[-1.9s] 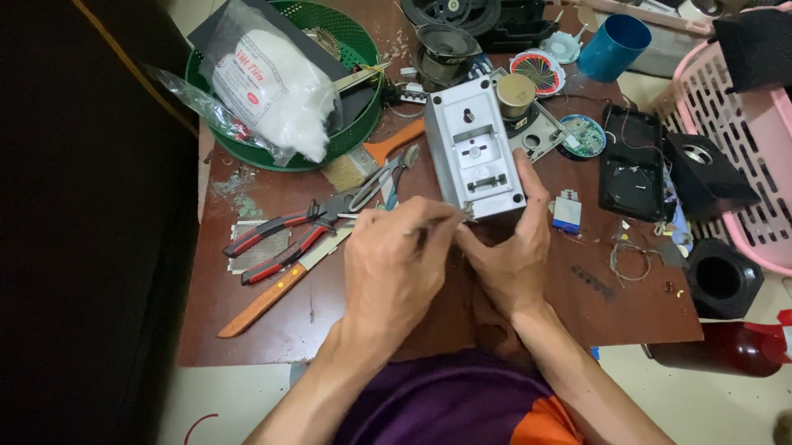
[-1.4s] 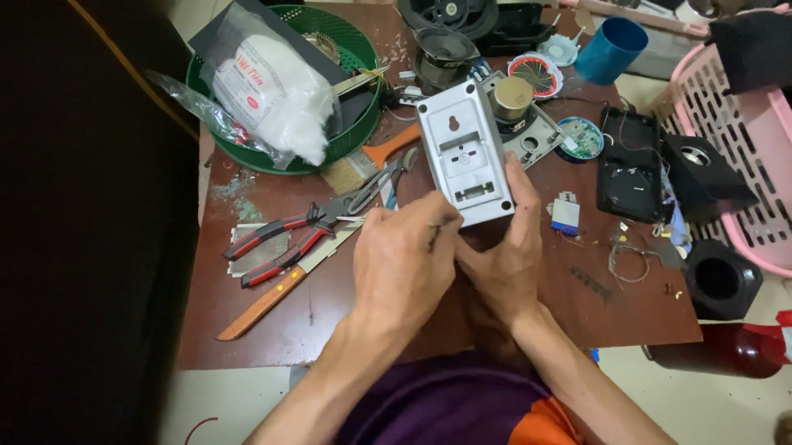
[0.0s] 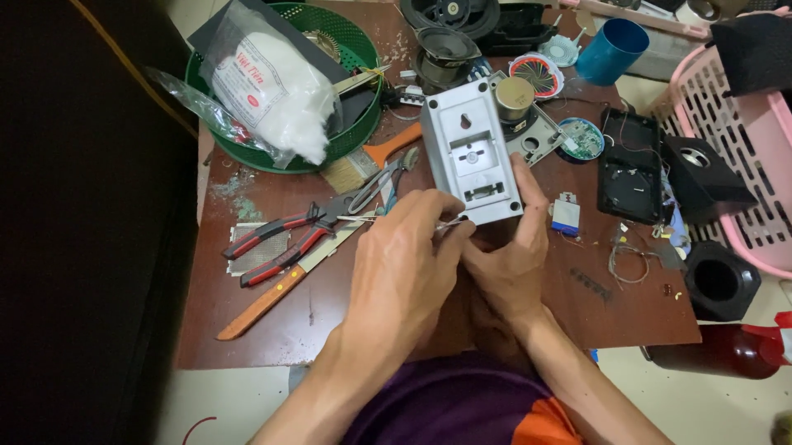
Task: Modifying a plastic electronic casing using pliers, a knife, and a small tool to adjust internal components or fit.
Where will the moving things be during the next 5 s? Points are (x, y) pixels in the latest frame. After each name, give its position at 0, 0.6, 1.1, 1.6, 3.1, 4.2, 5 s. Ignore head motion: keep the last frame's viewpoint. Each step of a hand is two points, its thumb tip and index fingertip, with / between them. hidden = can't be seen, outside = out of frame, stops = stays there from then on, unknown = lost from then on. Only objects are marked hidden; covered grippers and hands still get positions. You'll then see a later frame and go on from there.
grey plastic speaker casing: (471, 152) (471, 152) (468, 153) (448, 153) (459, 144) (462, 149) (465, 138)
metal tweezers: (447, 224) (444, 222) (451, 216) (373, 215) (370, 191) (375, 208) (400, 203)
left hand: (462, 232)/(456, 211) (462, 226)/(457, 216) (469, 212)/(460, 216) (401, 213)/(388, 208) (378, 196)/(381, 202) (383, 206)/(405, 194) (406, 201)/(423, 186)
right hand: (458, 227)/(520, 164) (454, 223)/(519, 165) (441, 216)/(512, 166) (460, 212)/(510, 179) (491, 205)/(481, 209) (424, 219)/(481, 184) (495, 167)/(518, 140)

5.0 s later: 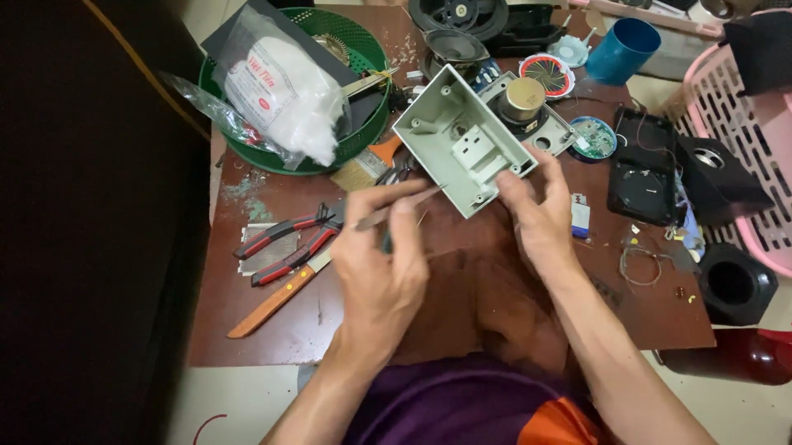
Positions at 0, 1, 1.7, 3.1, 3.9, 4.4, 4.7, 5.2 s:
grey plastic speaker casing: (464, 141) (443, 140) (439, 137) (442, 137) (438, 143) (456, 150) (462, 152) (463, 149)
metal tweezers: (398, 206) (476, 186) (468, 184) (480, 174) (458, 195) (385, 209) (347, 230) (352, 223)
left hand: (404, 204)/(421, 189) (491, 182)/(500, 171) (480, 176)/(489, 164) (492, 173)/(495, 165) (472, 185)/(480, 173) (394, 202)/(397, 196) (352, 229)/(353, 221) (361, 220)/(344, 212)
right hand: (494, 169)/(517, 143) (486, 185)/(503, 149) (478, 185)/(497, 148) (476, 185)/(500, 146) (465, 193)/(495, 146) (497, 170)/(507, 155) (507, 174)/(515, 163) (510, 171)/(514, 161)

